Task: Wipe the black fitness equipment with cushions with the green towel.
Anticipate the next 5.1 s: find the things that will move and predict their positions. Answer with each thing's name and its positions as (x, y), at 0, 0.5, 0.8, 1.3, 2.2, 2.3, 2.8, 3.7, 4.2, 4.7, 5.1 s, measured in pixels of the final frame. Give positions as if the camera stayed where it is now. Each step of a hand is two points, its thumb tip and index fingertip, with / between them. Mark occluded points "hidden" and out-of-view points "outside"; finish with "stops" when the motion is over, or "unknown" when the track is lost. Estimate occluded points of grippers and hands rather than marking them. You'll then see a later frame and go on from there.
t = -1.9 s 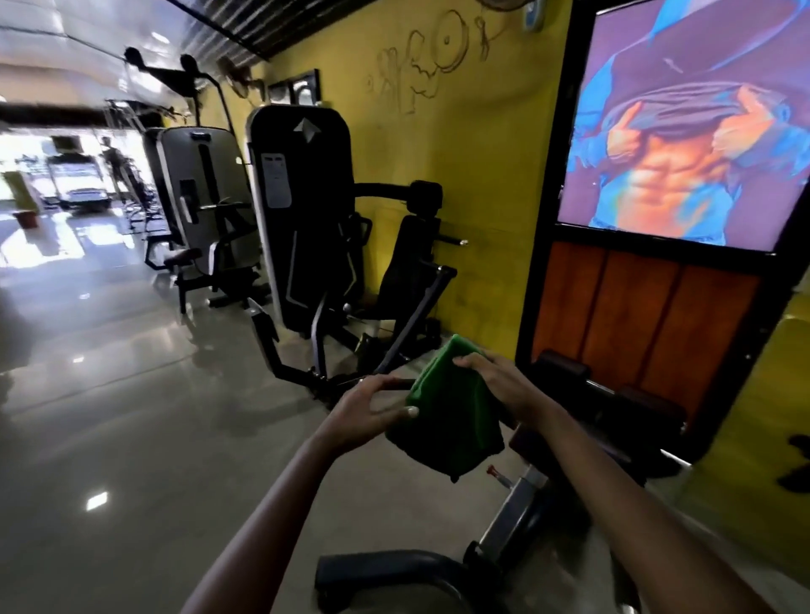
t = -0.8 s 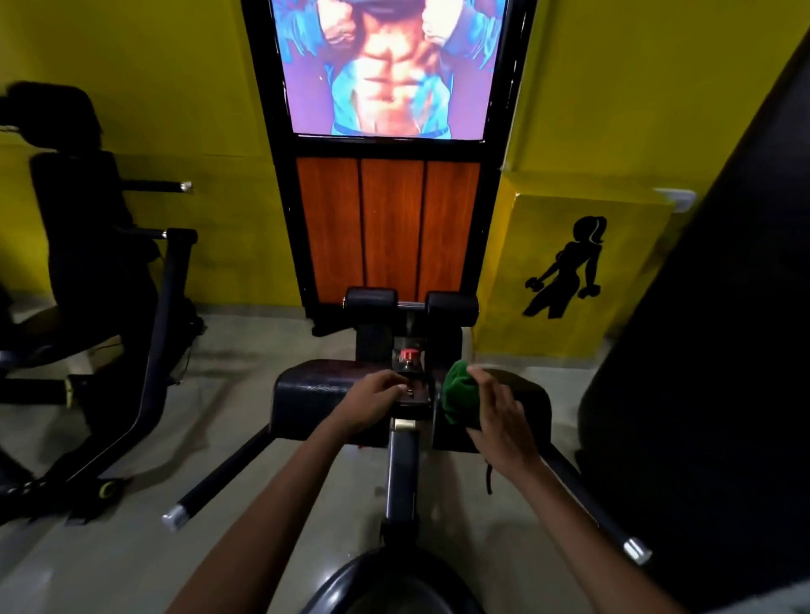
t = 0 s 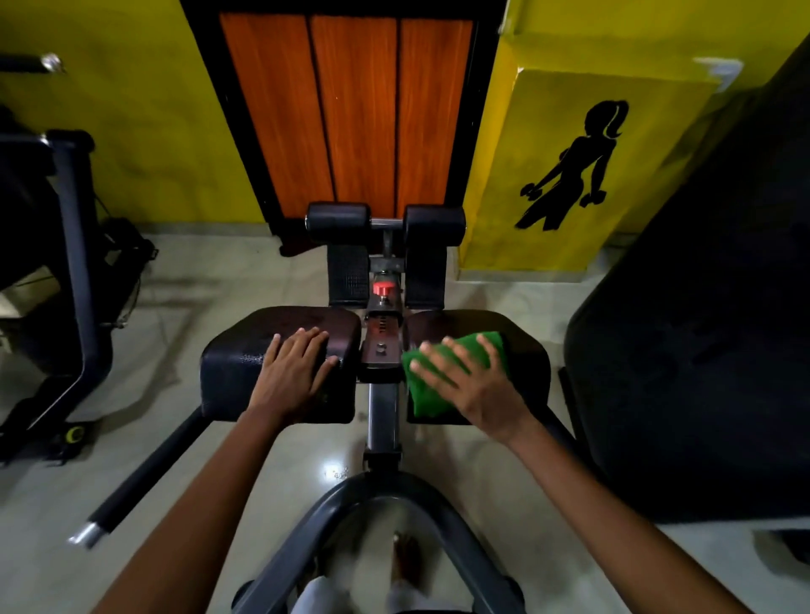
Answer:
green towel: (452, 373) (476, 398) (515, 381) (543, 370) (486, 395) (479, 385) (435, 383) (303, 372) (291, 366) (270, 391) (250, 381)
left hand: (334, 358)/(321, 339) (333, 357)/(322, 329) (333, 358)/(322, 332) (333, 360)/(321, 333) (331, 359)/(322, 331) (332, 360)/(323, 331) (272, 356)/(274, 347) (225, 352)/(245, 328) (222, 353)/(243, 327) (215, 350)/(243, 329) (218, 344)/(244, 330)
right hand: (452, 378)/(422, 349) (475, 409)/(439, 403) (516, 396)/(476, 371) (548, 384)/(515, 339) (484, 405)/(450, 377) (477, 393)/(440, 369) (431, 405)/(392, 353) (313, 396)/(266, 346) (299, 393)/(259, 341) (261, 410)/(234, 384) (243, 392)/(217, 363)

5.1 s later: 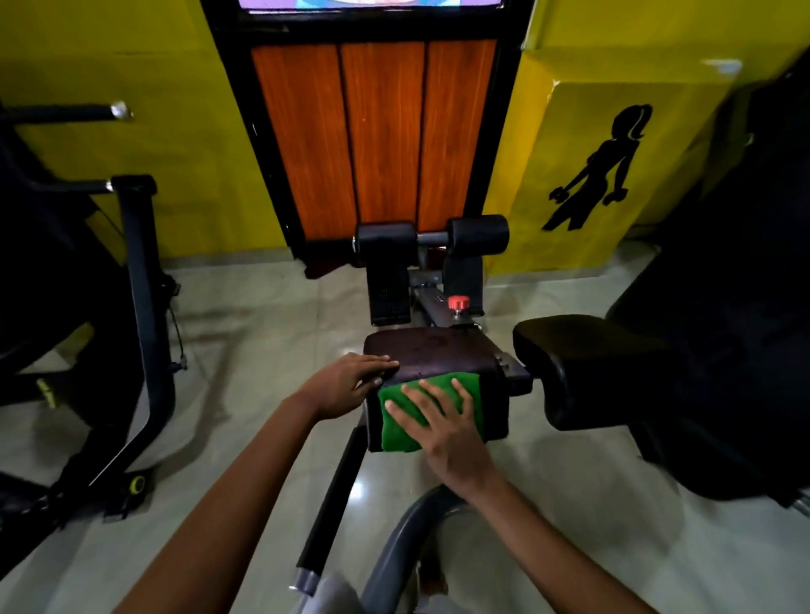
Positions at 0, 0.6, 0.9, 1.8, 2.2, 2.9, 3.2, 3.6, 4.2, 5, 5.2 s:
green towel: (429, 409) (404, 420) (411, 413) (456, 370) (463, 372) (442, 367) (409, 398) (389, 330) (410, 331) (433, 360) (424, 338)
left hand: (379, 377)/(396, 359) (372, 373)/(397, 360) (354, 371)/(396, 360) (398, 350)/(435, 344) (408, 347)/(458, 342) (417, 325)/(460, 345) (457, 350)/(488, 374) (469, 349)/(484, 377) (474, 347)/(485, 374) (499, 347)/(521, 383) (524, 349)/(547, 375)
right hand: (423, 421)/(394, 396) (390, 457)/(403, 390) (405, 436)/(411, 368) (431, 364)/(475, 352) (436, 358)/(482, 354) (395, 353)/(448, 359) (412, 377)/(449, 401) (399, 323)/(428, 330) (425, 329)/(449, 336) (434, 353)/(467, 361) (429, 331)/(461, 332)

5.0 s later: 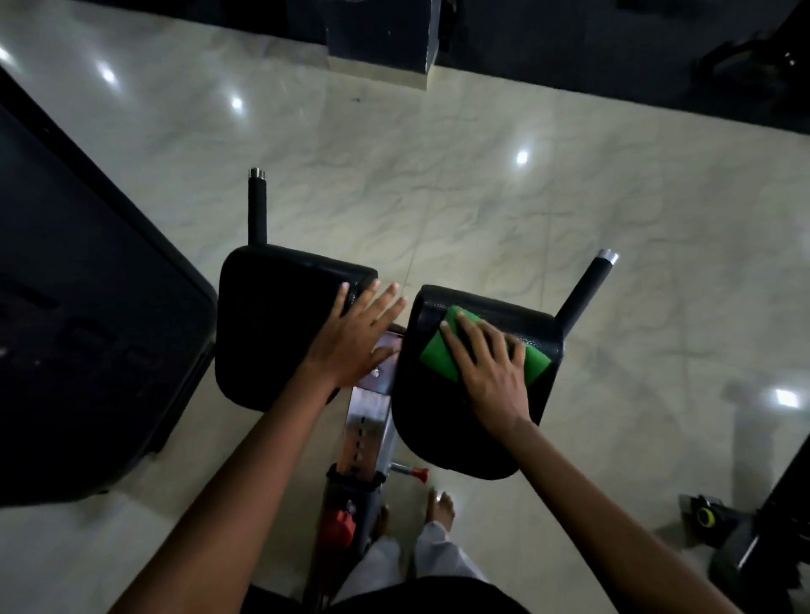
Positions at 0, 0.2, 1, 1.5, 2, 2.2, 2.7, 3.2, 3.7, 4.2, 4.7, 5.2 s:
green towel: (481, 351) (468, 402) (444, 349) (440, 377) (444, 425) (434, 416) (460, 432) (565, 375) (560, 437) (546, 464) (548, 441) (420, 366)
left hand: (395, 346)/(395, 304) (361, 342)/(371, 293) (353, 334)/(345, 280) (354, 333)/(347, 280) (355, 332)/(346, 280) (355, 334)/(348, 280) (354, 334)/(348, 279) (433, 353)/(436, 300) (483, 369)/(484, 317) (483, 368)/(484, 315) (381, 330)/(378, 289) (344, 324)/(342, 281)
right hand: (462, 380)/(456, 319) (444, 430)/(427, 382) (425, 364)/(412, 319) (416, 390)/(401, 352) (423, 449)/(404, 436) (414, 436)/(395, 416) (451, 457)/(436, 449) (556, 392)/(545, 342) (554, 419)/(558, 399) (539, 454)/(543, 438) (538, 427)/(555, 408) (397, 387)/(386, 370)

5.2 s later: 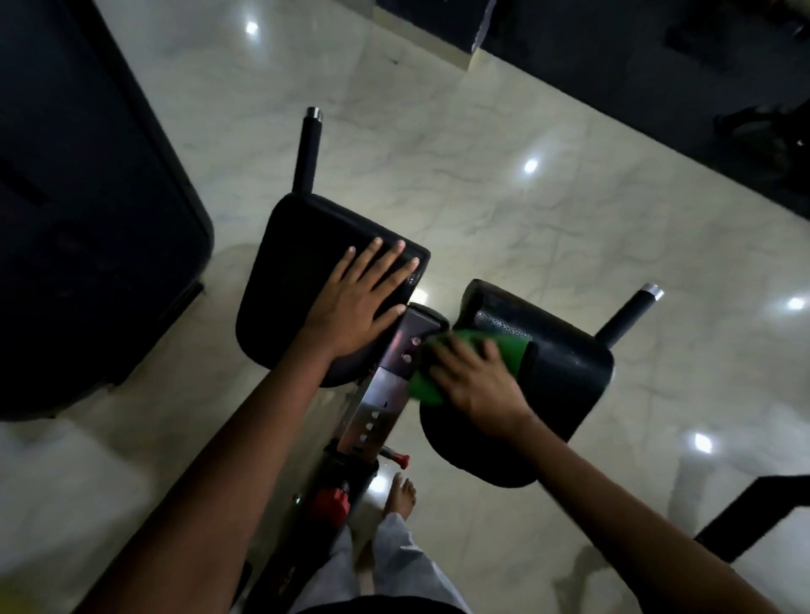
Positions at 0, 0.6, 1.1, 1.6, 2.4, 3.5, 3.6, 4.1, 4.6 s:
green towel: (471, 365) (451, 362) (479, 410) (510, 463) (501, 401) (380, 273) (380, 321) (308, 208) (330, 244)
left hand: (400, 304)/(406, 257) (398, 302)/(405, 257) (395, 305)/(404, 258) (397, 306)/(405, 260) (391, 309)/(400, 262) (315, 296)/(313, 244) (314, 296)/(310, 245) (311, 313)/(292, 264) (309, 320)/(279, 282)
right hand: (443, 382)/(431, 360) (398, 391)/(398, 378) unknown

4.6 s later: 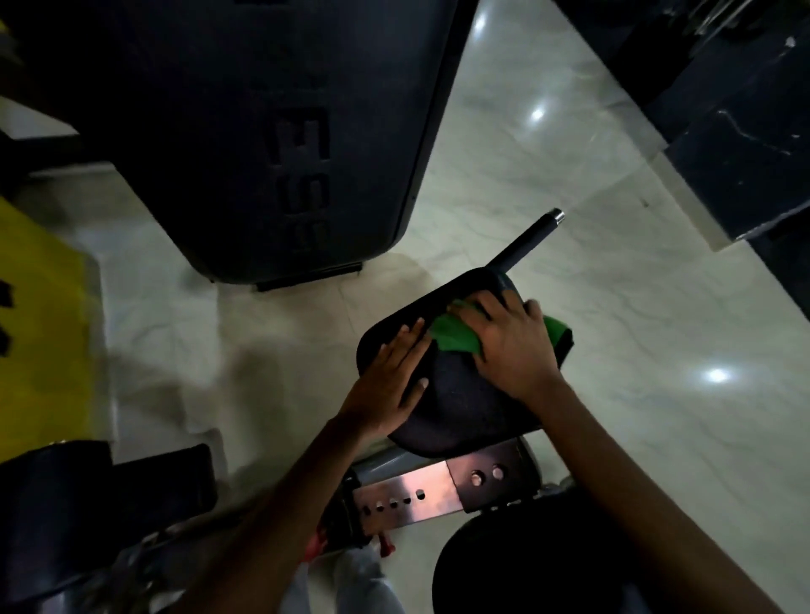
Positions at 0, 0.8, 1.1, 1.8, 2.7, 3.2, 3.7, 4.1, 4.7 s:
green towel: (494, 332) (452, 314) (464, 386) (423, 337) (396, 396) (398, 401) (394, 423) (381, 407) (495, 438)
left hand: (427, 379)/(428, 329) (409, 389)/(395, 340) (403, 393)/(389, 342) (384, 407)/(367, 351) (338, 381)/(349, 337) (408, 332)/(438, 305) (403, 330)/(436, 303) (402, 327)/(436, 300) (451, 360)/(471, 306)
right hand: (476, 351)/(461, 310) (440, 331)/(420, 295) (442, 396)/(419, 359) (408, 353)/(394, 324) (385, 412)/(365, 381) (378, 412)/(368, 386) (366, 426)/(366, 409) (360, 425)/(362, 405) (470, 434)/(463, 391)

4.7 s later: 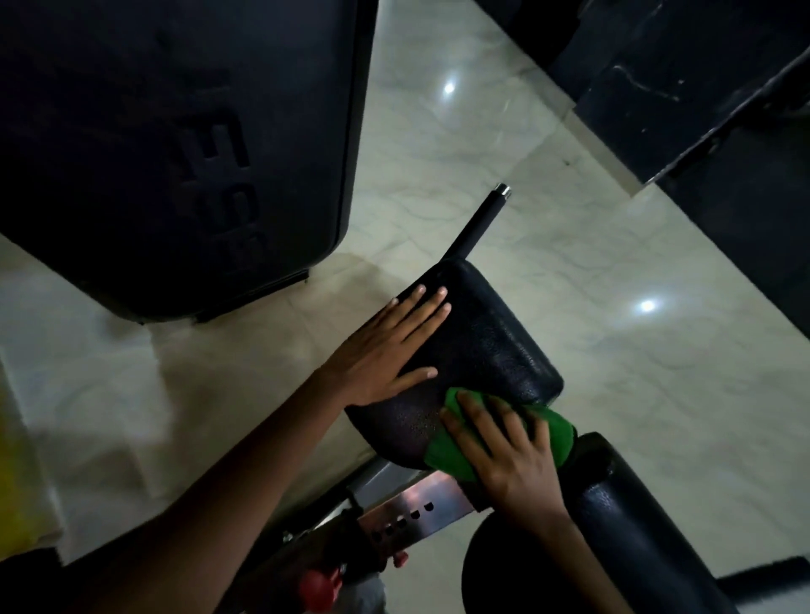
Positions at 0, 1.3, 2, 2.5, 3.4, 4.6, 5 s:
green towel: (497, 436) (466, 490) (391, 275) (354, 303) (347, 308) (353, 428) (366, 453)
left hand: (434, 364)/(443, 303) (451, 378)/(482, 335) (409, 390)/(417, 344) (405, 394)/(401, 349) (399, 444)/(375, 408) (329, 558)/(315, 532) (335, 559)/(327, 539)
right hand: (471, 436)/(455, 395) (445, 482)/(473, 469) (387, 288)/(383, 270) (369, 314)/(359, 310) (353, 329)/(340, 329) (368, 475)/(355, 452) (398, 494)/(380, 475)

